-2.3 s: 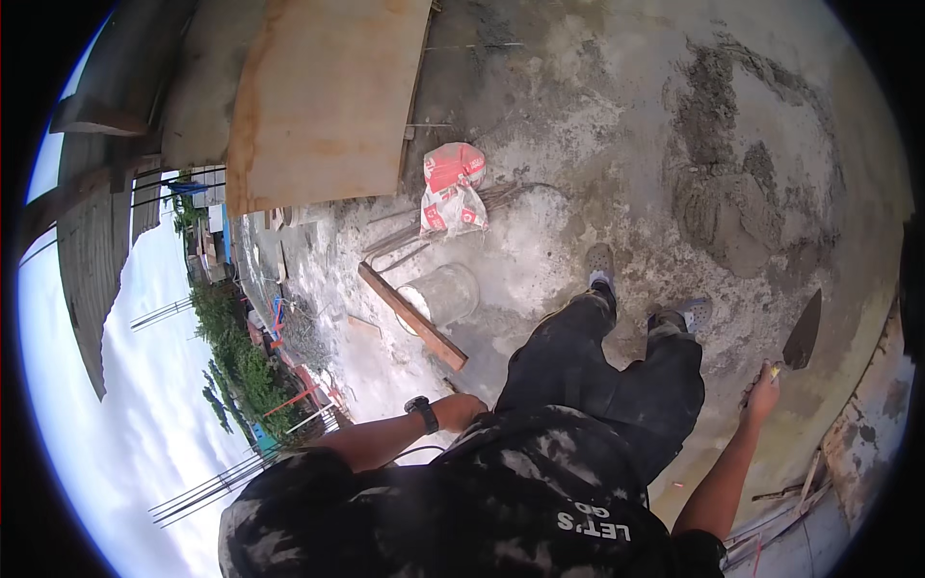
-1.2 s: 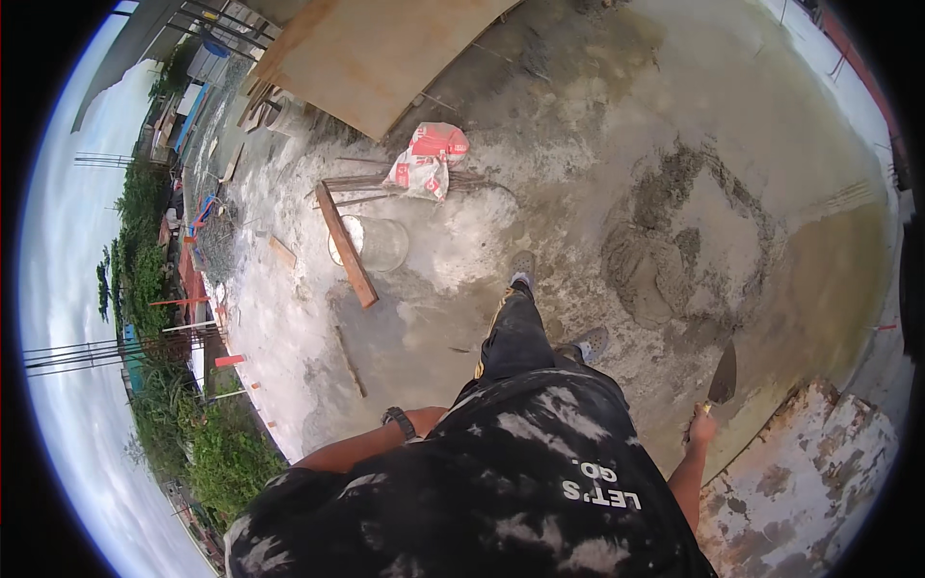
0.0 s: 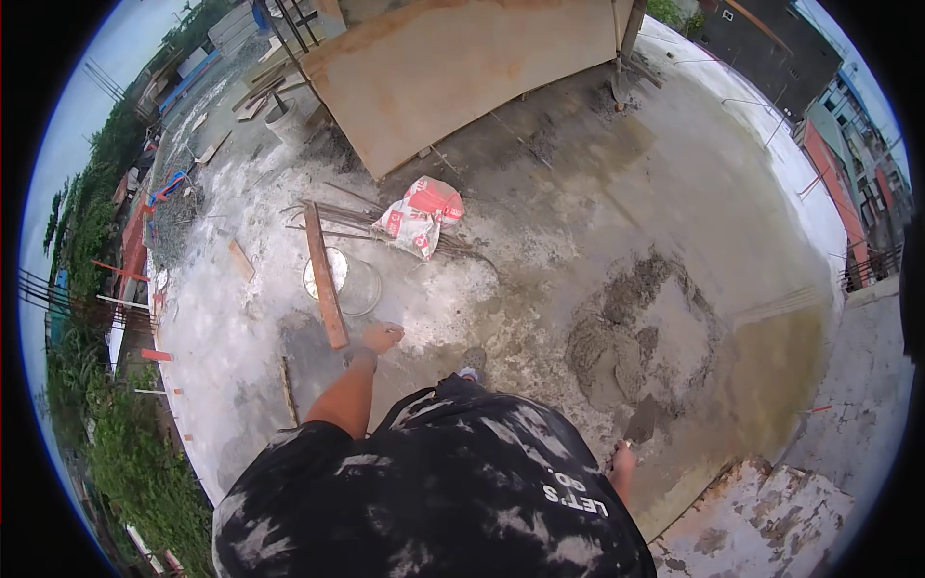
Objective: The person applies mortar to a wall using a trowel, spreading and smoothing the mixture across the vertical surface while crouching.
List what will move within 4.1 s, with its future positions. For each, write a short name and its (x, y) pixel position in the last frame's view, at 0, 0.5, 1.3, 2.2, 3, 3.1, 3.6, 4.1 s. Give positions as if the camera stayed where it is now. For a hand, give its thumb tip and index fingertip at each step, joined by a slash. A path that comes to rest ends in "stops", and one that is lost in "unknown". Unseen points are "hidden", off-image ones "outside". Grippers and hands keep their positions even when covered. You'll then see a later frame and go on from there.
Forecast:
pointed masonry trowel with yellow handle: (640, 426) (609, 439) (587, 473) (590, 448) (583, 456) (587, 454) (576, 455) (598, 443)
left hand: (400, 335)/(401, 331) (374, 320)/(378, 320) (413, 312)/(414, 310) (382, 317)/(381, 316) (387, 323)/(388, 321) (384, 322)/(386, 321) (392, 299)/(392, 296) (527, 321)/(524, 317)
right hand: (619, 438)/(615, 445) (583, 447)/(576, 455) (564, 481)/(557, 487) (566, 459)/(560, 465) (559, 465)/(552, 471) (560, 464)/(554, 470) (557, 457)/(547, 464) (585, 445)/(573, 451)

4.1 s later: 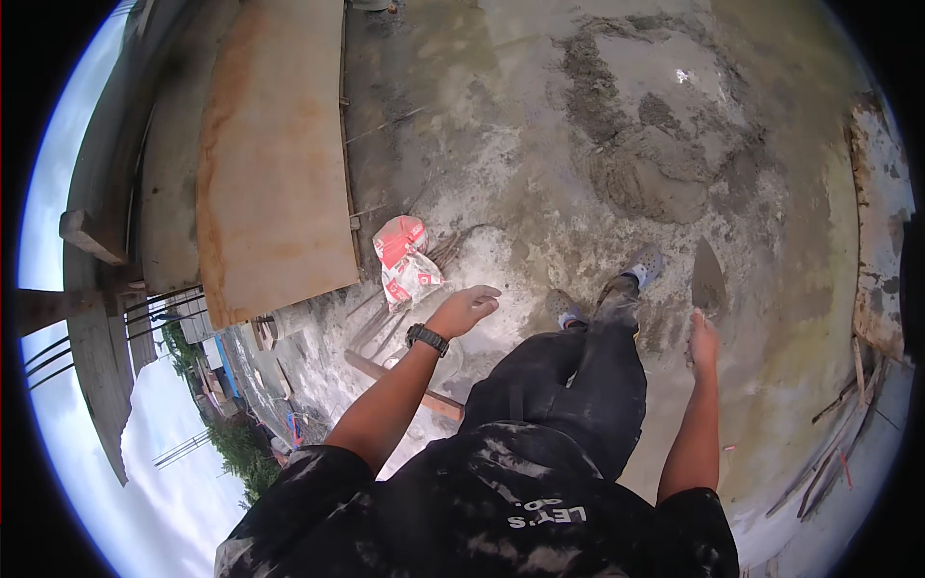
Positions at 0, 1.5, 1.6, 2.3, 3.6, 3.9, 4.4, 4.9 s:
pointed masonry trowel with yellow handle: (707, 289) (628, 208) (628, 207) (630, 190) (403, 157) (384, 168) (367, 191) (364, 192)
left hand: (492, 301)/(493, 293) (516, 298)/(514, 269) (517, 298)/(515, 269) (534, 311)/(522, 292) (438, 276)/(441, 283) (450, 260)/(456, 268) (399, 275)/(384, 288) (385, 275)/(389, 277)
right hand: (696, 308)/(690, 323) (619, 216)/(623, 219) (619, 216)/(623, 219) (636, 211)/(639, 209) (418, 157)/(417, 151) (394, 161)/(392, 156) (373, 183)/(371, 179) (372, 183)/(372, 182)

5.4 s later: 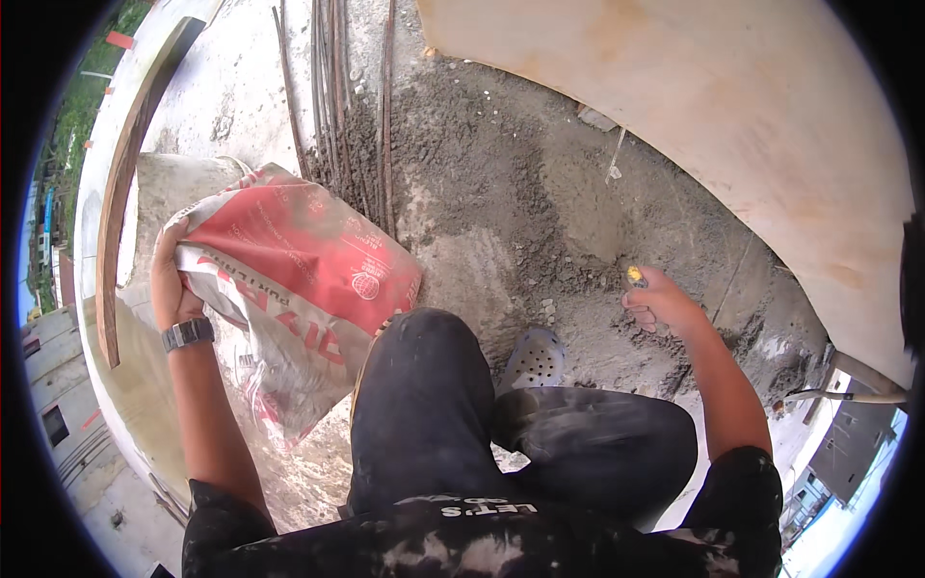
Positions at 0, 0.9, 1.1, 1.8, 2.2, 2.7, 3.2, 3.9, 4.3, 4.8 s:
pointed masonry trowel with yellow handle: (600, 234) (560, 142) (562, 128) (554, 148) (544, 130) (550, 122) (531, 115) (535, 114) (537, 108) (533, 102)
red and white cement bag: (296, 289) (336, 267) (335, 268) (338, 267) stops
left hand: (186, 226)/(193, 217) (353, 217)/(301, 214) (353, 217)/(301, 212) stops
right hand: (623, 298)/(630, 286) (573, 180)/(585, 181) (579, 170)/(592, 154) (560, 176)/(583, 179) (553, 158)/(575, 159) (562, 161)/(587, 162) (540, 142)/(566, 145) (543, 153)/(568, 152) (544, 135)/(568, 139) (537, 133)/(560, 131)

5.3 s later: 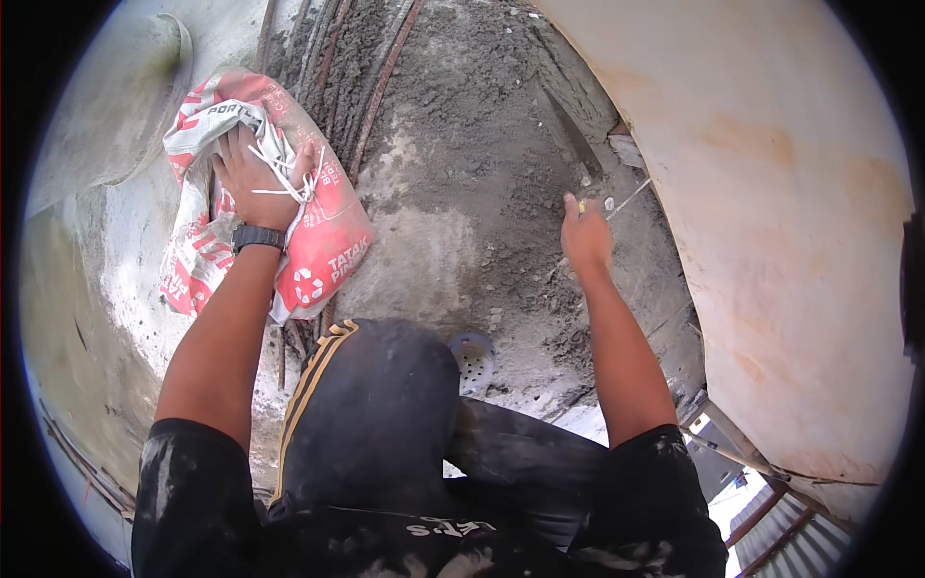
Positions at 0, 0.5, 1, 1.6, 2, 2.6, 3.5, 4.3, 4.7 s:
pointed masonry trowel with yellow handle: (578, 147) (591, 130) (569, 98) (477, 147) (574, 94) (569, 82) (574, 96) (578, 116) (589, 128)
right hand: (570, 194)/(587, 204) (583, 179)/(599, 188) (549, 138)/(564, 150) (488, 194)/(507, 204) (557, 135)/(572, 150) (554, 122)/(568, 140) (551, 138)/(570, 149) (568, 159)/(583, 167) (572, 159)/(585, 172)

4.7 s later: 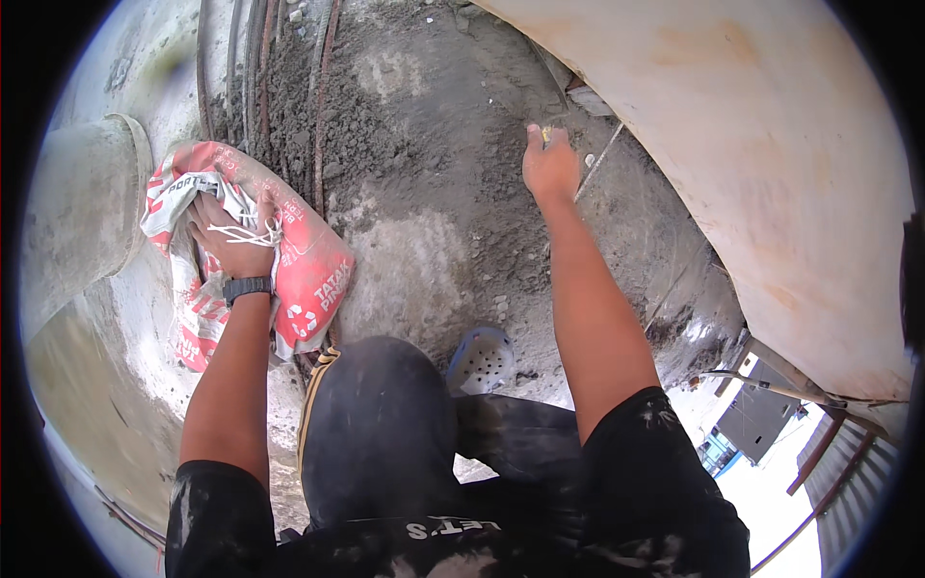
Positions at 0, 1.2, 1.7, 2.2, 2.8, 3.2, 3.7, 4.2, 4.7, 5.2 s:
pointed masonry trowel with yellow handle: (539, 90) (532, 145) (518, 121) (556, 151) (514, 106) (510, 67) (595, 124) (507, 151) (493, 141) (553, 107)
right hand: (530, 127)/(551, 135) (508, 177)/(514, 185) (505, 148)/(505, 160) (522, 169)/(512, 182) (506, 150)/(510, 158) (511, 97)/(514, 105) (611, 161)/(611, 173) (488, 177)/(463, 202) (487, 144)/(451, 141) (549, 115)/(520, 101)

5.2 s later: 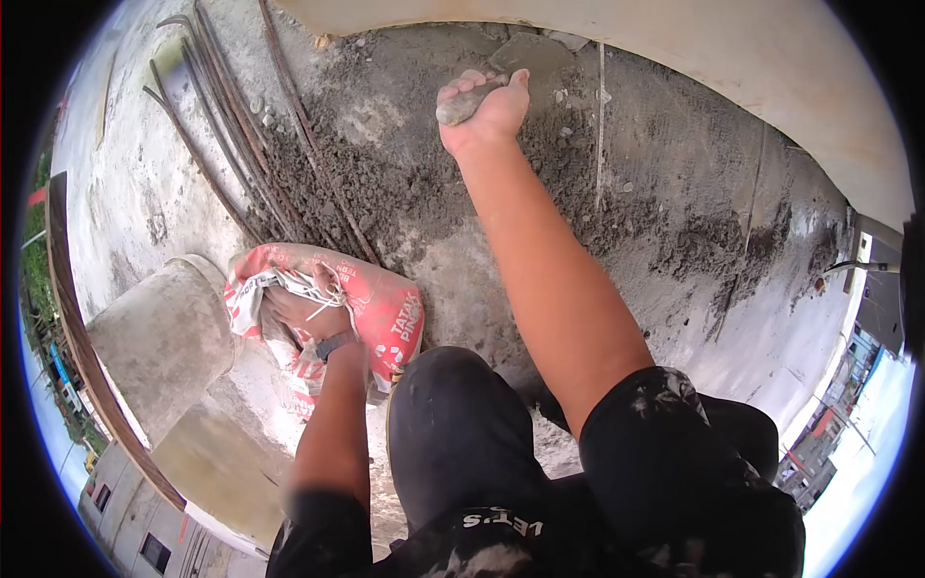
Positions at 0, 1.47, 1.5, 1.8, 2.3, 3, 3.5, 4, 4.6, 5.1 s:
pointed masonry trowel with yellow handle: (520, 66) (531, 64) (525, 65) (471, 47) (517, 129) (497, 86) (559, 133) (772, 446) (658, 441) (559, 509)
red and white cement bag: (327, 318) (329, 316) (328, 315) (331, 316) (325, 321) (317, 322) (327, 316) (318, 307) (347, 333) (586, 516)
left hand: (318, 262)/(263, 278) (321, 262)/(268, 277) (322, 261)/(269, 276) (322, 261)/(268, 276) (318, 259)/(265, 277) (314, 261)/(264, 275) (322, 254)/(269, 268) (297, 241)/(264, 256) (322, 269)/(295, 269) (764, 356)/(768, 324)
right hand: (524, 75)/(486, 79) (540, 106)/(565, 99) (536, 107)/(560, 99) (490, 82)/(515, 75) (522, 151)/(520, 172) (496, 95)/(465, 105) (572, 157)/(583, 183) (766, 469)/(749, 478) (652, 467)/(636, 468) (546, 522)/(528, 519)

